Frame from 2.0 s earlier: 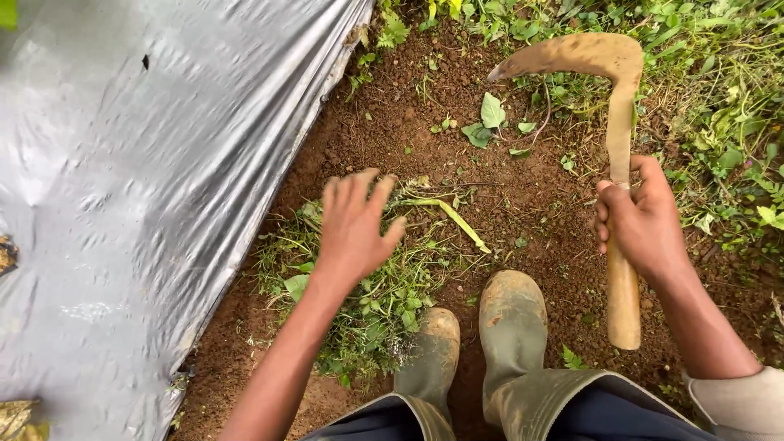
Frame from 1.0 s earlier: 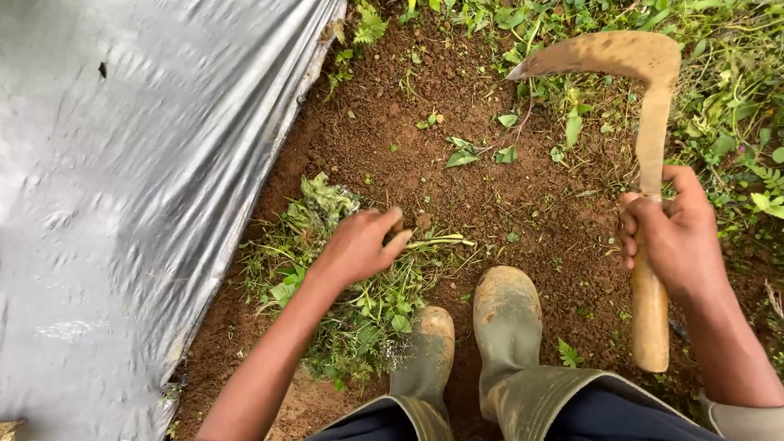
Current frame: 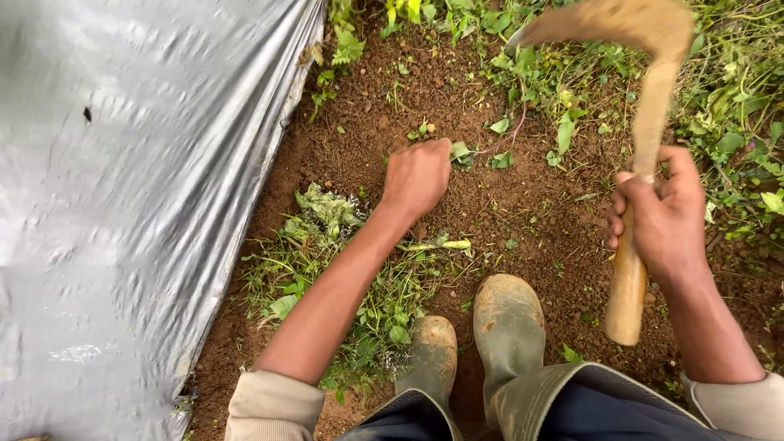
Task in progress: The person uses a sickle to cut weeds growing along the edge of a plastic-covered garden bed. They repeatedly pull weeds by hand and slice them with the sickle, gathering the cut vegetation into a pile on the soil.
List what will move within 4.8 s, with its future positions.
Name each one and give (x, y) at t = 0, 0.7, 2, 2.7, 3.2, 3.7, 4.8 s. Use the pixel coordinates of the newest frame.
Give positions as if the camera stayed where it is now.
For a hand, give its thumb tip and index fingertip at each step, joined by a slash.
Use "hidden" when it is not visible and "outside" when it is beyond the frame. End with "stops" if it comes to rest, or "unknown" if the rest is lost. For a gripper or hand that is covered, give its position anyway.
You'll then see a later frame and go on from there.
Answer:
sickle with wooden handle: (646, 145) (707, 126) (649, 131) (643, 129) (650, 138) (643, 147) (726, 115)
thin leafy vine weed: (512, 135) (512, 135) (526, 67) (506, 66) (494, 74) (495, 108) (483, 122)
left hand: (435, 154)/(440, 167) (359, 194)/(331, 179) (526, 67)/(506, 64) (495, 92)/(497, 112) (486, 99)/(487, 125) (488, 135)/(476, 158) (480, 131)/(473, 152)
right hand: (624, 175)/(634, 163) (669, 162)/(685, 143) (625, 176)/(625, 153) (619, 174)/(618, 153) (627, 181)/(627, 165) (623, 190)/(623, 174) (661, 155)/(683, 152)

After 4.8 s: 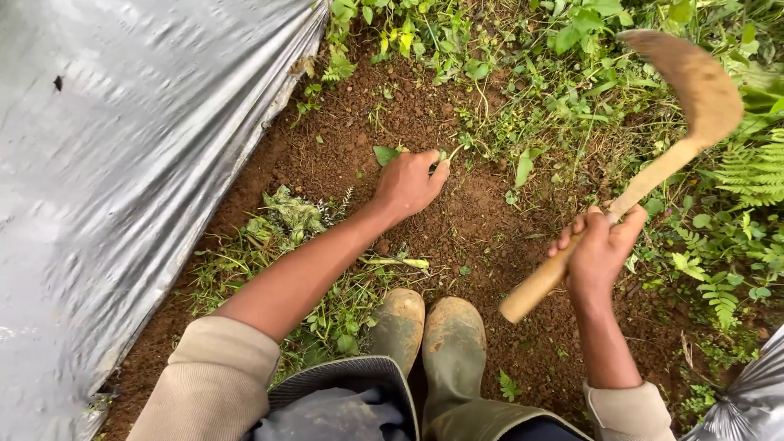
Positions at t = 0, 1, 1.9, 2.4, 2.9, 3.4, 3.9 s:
sickle with wooden handle: (643, 184) (585, 215) (613, 217) (593, 213) (565, 212) (544, 220) (544, 227)
tuft of grassy weeds: (514, 132) (514, 132) (517, 140) (488, 149) (466, 158) (443, 158) (472, 164)
left hand: (445, 162)/(437, 180) (517, 169)/(494, 114) (507, 132)/(483, 147) (462, 163)/(461, 172) (438, 174)/(438, 176) (444, 172)/(424, 150) (455, 168)/(469, 143)
right hand: (593, 209)/(609, 209) (556, 244)/(565, 230) (584, 253)/(595, 234) (570, 248)/(572, 236) (553, 247)/(552, 234) (534, 257)/(531, 246) (539, 267)/(534, 250)

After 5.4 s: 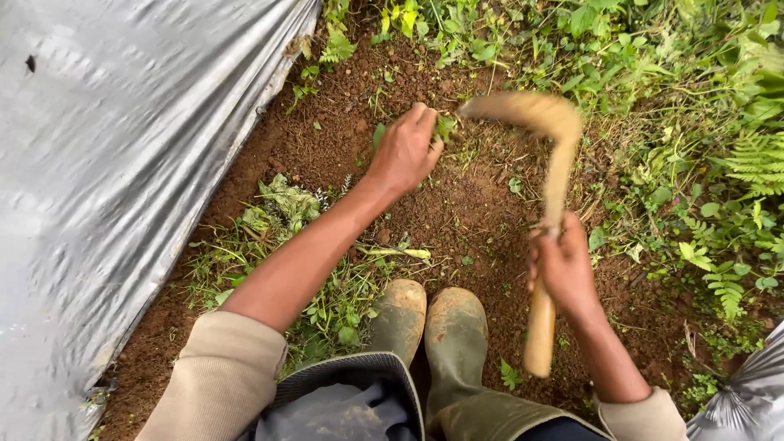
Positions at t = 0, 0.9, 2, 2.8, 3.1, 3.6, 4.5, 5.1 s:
sickle with wooden handle: (555, 198) (494, 232) (568, 179) (545, 205) (562, 211) (561, 213) (558, 212) (565, 163)
tuft of grassy weeds: (443, 127) (425, 138) (366, 223) hidden hidden hidden hidden hidden
left hand: (431, 136)/(434, 123) (420, 147)/(423, 127) (371, 240)/(357, 208) (381, 189)/(375, 164) (388, 104)/(363, 77) (338, 100)/(360, 92) (395, 182)/(370, 170) (479, 117)/(507, 78)
right hand: (543, 235)/(537, 223) (501, 274)/(496, 266) (552, 214)/(551, 198) (537, 241)/(534, 224) (548, 249)/(550, 248) (547, 249)/(549, 240) (543, 255)/(547, 219) (531, 199)/(543, 178)

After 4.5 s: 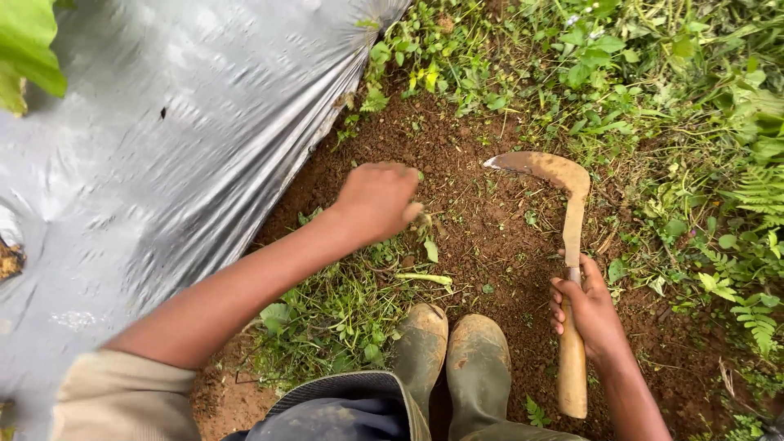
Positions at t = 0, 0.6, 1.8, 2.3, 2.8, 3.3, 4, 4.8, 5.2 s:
sickle with wooden handle: (572, 240) (576, 196) (609, 157) (581, 156) (540, 176) (537, 183) (552, 175) (520, 173) (545, 163)
handful of small leafy weeds: hidden (487, 75) (473, 88) (473, 84) (466, 93) (465, 93) (459, 111) (461, 104) (461, 103)
left hand: (421, 209)/(400, 199) (495, 157)/(518, 125) (466, 111)/(455, 116) (460, 107)/(451, 107) (448, 114)/(444, 117) (452, 117)/(449, 127) (453, 126)/(443, 133) (442, 108)/(456, 66) (436, 119)/(449, 80)
right hand: (560, 281)/(563, 248) (545, 228)/(556, 209) (566, 189)/(581, 173) (547, 189)/(553, 173) (527, 210)/(524, 198) (528, 221)/(524, 210) (538, 215)/(537, 200) (509, 212)/(509, 197) (529, 202)/(532, 186)

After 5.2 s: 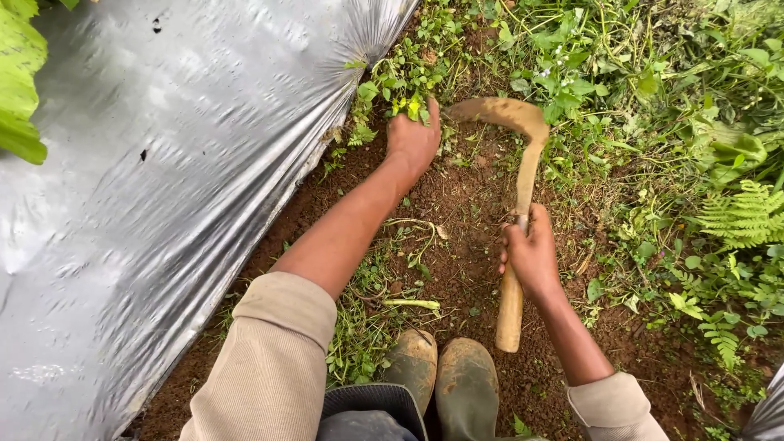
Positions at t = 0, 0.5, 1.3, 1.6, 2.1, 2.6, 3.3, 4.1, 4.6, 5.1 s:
sickle with wooden handle: (524, 192) (554, 152) (536, 183) (498, 207) (498, 208) (491, 217) (537, 218) (535, 224) (540, 221) (542, 222)
handful of small leafy weeds: (442, 130) (442, 124) (434, 145) (437, 158) (437, 176) (436, 212) (422, 171) (422, 171) (447, 166) (422, 189)
left hand: (418, 145)/(429, 108) (438, 128)/(428, 122) (421, 157)/(425, 138) (421, 164)/(421, 150) (418, 184)/(423, 167) (420, 215)/(424, 205) (401, 142)/(418, 132) (401, 144)/(405, 150) (436, 160)/(442, 149) (413, 114)/(427, 114)
right hand: (511, 230)/(512, 214) (521, 186)/(528, 172) (519, 218)/(520, 205) (499, 238)/(495, 225) (498, 237)/(495, 224) (490, 250)/(487, 238) (526, 258)/(526, 237) (523, 261)/(524, 242) (526, 257)/(527, 238) (529, 254)/(531, 238)

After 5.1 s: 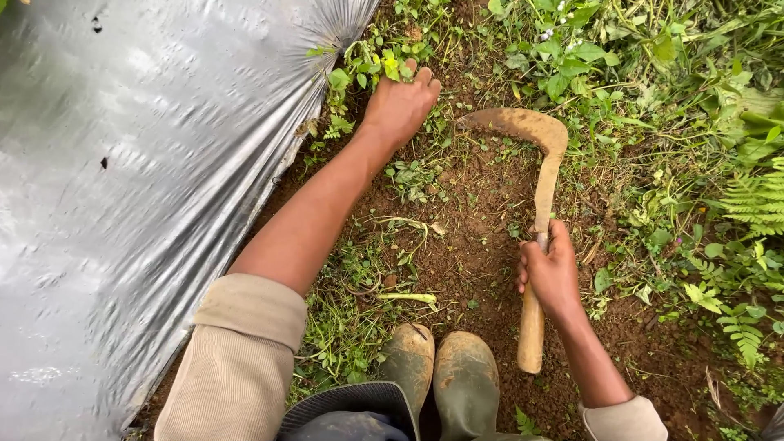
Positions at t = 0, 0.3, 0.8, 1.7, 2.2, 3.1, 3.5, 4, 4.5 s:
sickle with wooden handle: (543, 209) (584, 181) (487, 243) (496, 229) (495, 223) (507, 213) (526, 207) (463, 266) (557, 229)
handful of small leafy weeds: (416, 176) (416, 176) (435, 174) (435, 196) (412, 211) (414, 226) (414, 230) (402, 242) (370, 249)
left hand: (402, 97)/(418, 96) (400, 104)/(410, 109) (428, 169)/(434, 150) (437, 219)/(448, 185) (417, 216)/(412, 198) (415, 219)/(406, 216) (413, 220)/(406, 218) (403, 243)/(407, 232) (373, 178)/(377, 160)
right hand: (528, 245)/(531, 228) (553, 214)/(560, 208) (482, 281)/(480, 268) (489, 264)/(486, 253) (491, 252)/(490, 240) (497, 248)/(493, 239) (510, 244)/(509, 233) (472, 306)/(471, 287) (542, 266)/(543, 251)

